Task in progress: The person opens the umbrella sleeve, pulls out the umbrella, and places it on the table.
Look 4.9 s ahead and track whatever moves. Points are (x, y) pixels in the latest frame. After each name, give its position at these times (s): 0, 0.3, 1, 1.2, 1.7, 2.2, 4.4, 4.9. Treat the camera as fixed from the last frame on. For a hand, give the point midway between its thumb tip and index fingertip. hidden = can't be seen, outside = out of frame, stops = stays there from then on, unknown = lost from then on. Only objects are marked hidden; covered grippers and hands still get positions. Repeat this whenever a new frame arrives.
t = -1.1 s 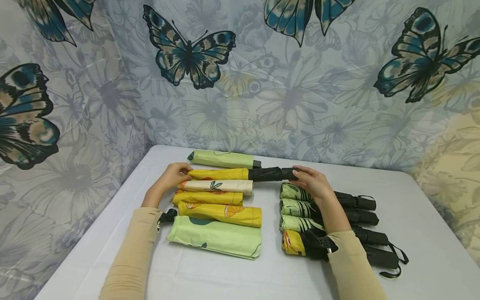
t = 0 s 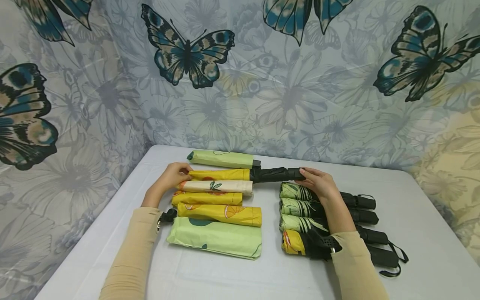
black folded umbrella with yellow tip: (273, 174) (273, 174) (279, 176) (279, 176) (280, 176) (282, 175) (326, 179) (326, 181)
right hand: (307, 168) (308, 169) (324, 169) (324, 169) (324, 169) (326, 167) (374, 176) unknown

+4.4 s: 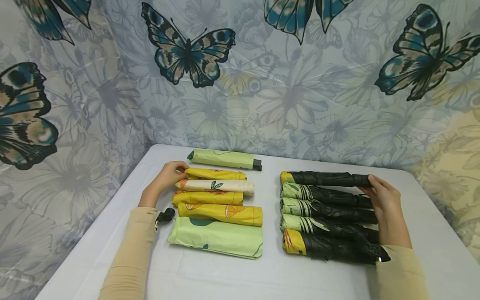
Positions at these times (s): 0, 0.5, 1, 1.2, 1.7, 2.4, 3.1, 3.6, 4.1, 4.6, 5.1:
left hand: (195, 173) (195, 173) (196, 173) (196, 173) (194, 166) (195, 149) (205, 153) (205, 155) stops

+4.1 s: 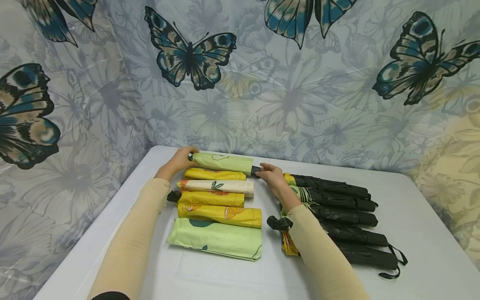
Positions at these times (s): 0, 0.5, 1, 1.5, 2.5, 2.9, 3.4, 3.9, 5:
black folded umbrella with yellow-orange patterned tip: (256, 171) (255, 172) (256, 171) (259, 170) (264, 164) (268, 163) (274, 163) (278, 163) (303, 167)
right hand: (265, 168) (263, 168) (265, 166) (268, 165) (280, 159) (287, 158) (300, 157) (309, 157) (349, 162)

